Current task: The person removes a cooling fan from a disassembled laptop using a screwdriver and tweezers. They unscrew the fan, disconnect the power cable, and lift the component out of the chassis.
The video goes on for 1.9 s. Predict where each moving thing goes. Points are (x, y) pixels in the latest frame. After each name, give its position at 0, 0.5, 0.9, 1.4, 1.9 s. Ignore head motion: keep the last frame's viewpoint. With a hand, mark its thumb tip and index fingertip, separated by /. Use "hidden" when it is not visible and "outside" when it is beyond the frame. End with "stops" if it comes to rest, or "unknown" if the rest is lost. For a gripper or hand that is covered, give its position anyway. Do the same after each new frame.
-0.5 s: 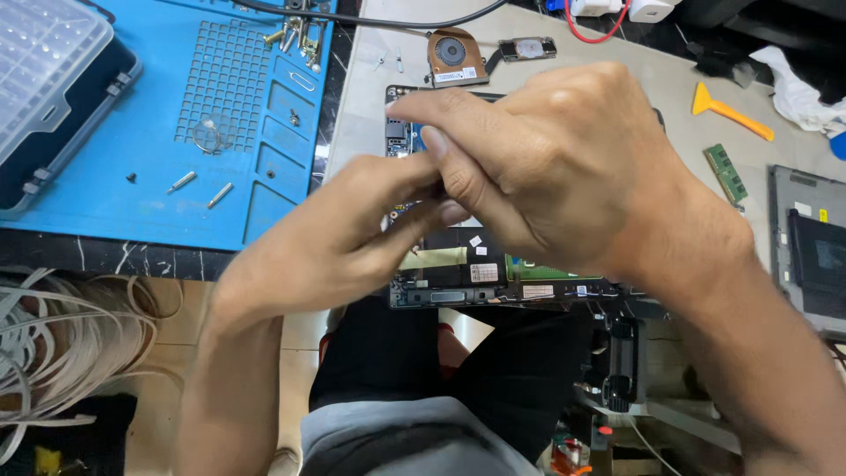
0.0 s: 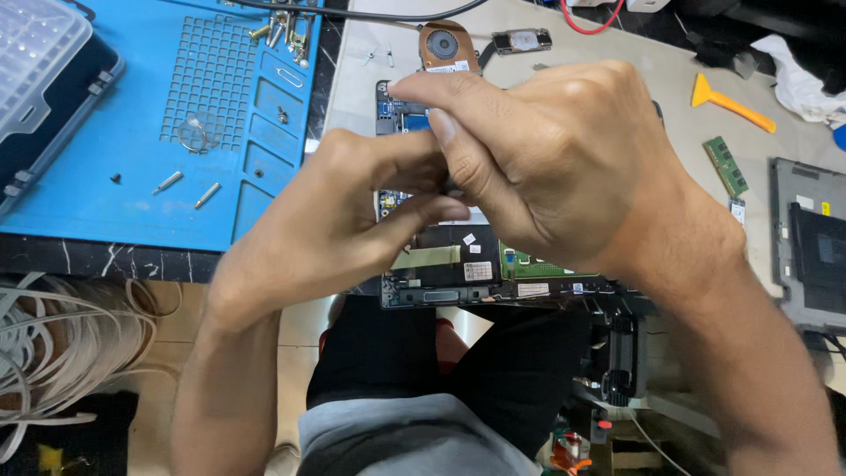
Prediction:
gray and black precision screwdriver: hidden (445, 189) (447, 189) (491, 175) (622, 154)
left hand: (454, 207)/(447, 204) (452, 200)/(440, 209) (448, 206)/(453, 203) (401, 200)/(423, 162) (454, 197)/(451, 167)
right hand: (449, 126)/(407, 93) (446, 129)/(407, 74) (446, 131)/(406, 80) (451, 200)/(445, 124) (634, 161)/(659, 142)

